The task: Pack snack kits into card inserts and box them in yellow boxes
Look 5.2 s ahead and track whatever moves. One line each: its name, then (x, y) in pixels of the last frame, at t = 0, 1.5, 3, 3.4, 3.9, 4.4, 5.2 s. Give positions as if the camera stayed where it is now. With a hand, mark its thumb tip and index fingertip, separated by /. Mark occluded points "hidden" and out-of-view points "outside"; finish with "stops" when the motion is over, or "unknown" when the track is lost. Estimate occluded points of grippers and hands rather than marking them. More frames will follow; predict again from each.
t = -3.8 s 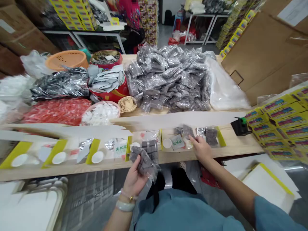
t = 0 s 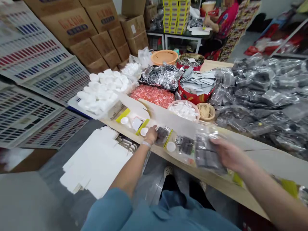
clear packet of dark chocolate pieces: (185, 145) (198, 147) (216, 149) stops
clear packet of dark chocolate pieces: (162, 135) (182, 138) hidden hidden hidden hidden hidden
left hand: (159, 131)/(158, 126) (223, 165)/(222, 157) outside outside unknown
right hand: (209, 141)/(206, 139) outside outside outside outside outside outside

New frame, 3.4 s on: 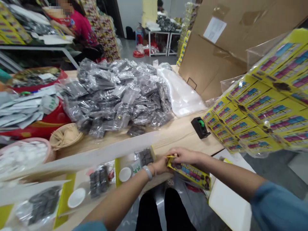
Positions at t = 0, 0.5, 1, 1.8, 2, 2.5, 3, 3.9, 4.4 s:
yellow snack kit box: (189, 171) (190, 170) (188, 155) (176, 124) (176, 123) (175, 123) (176, 124) (177, 123) (177, 121)
right hand: (179, 161)/(172, 159) (180, 160)/(172, 151) (205, 159)/(201, 160) (206, 131)/(206, 130) (206, 129)/(205, 131) (194, 130)/(194, 134) (198, 135)/(197, 135) (189, 131)/(190, 134) (175, 134)/(178, 137)

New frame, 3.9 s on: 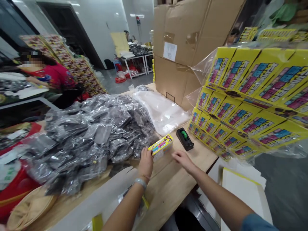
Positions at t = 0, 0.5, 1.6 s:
yellow snack kit box: (160, 146) (158, 146) (153, 150)
yellow snack kit box: (129, 200) (129, 200) (167, 187)
left hand: (150, 155)/(152, 150) (146, 150)/(148, 144) (138, 182)/(141, 172)
right hand: (173, 153)/(174, 156) (158, 162)/(162, 165) (174, 181)/(173, 178)

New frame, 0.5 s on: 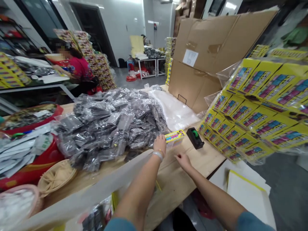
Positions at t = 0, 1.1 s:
yellow snack kit box: (135, 191) (174, 181)
left hand: (163, 140)/(164, 136) (157, 165)/(158, 158)
right hand: (173, 152)/(176, 156) (189, 169)/(186, 168)

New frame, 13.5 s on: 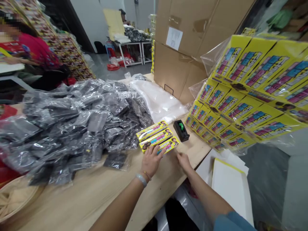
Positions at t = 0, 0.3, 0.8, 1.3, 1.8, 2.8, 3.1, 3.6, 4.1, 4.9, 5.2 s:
left hand: (160, 156)/(166, 148) (155, 162)/(158, 149) (153, 159)/(151, 146) outside outside outside outside outside outside outside outside
right hand: (176, 151)/(177, 160) (185, 133)/(184, 133) (187, 151)/(188, 153) unknown

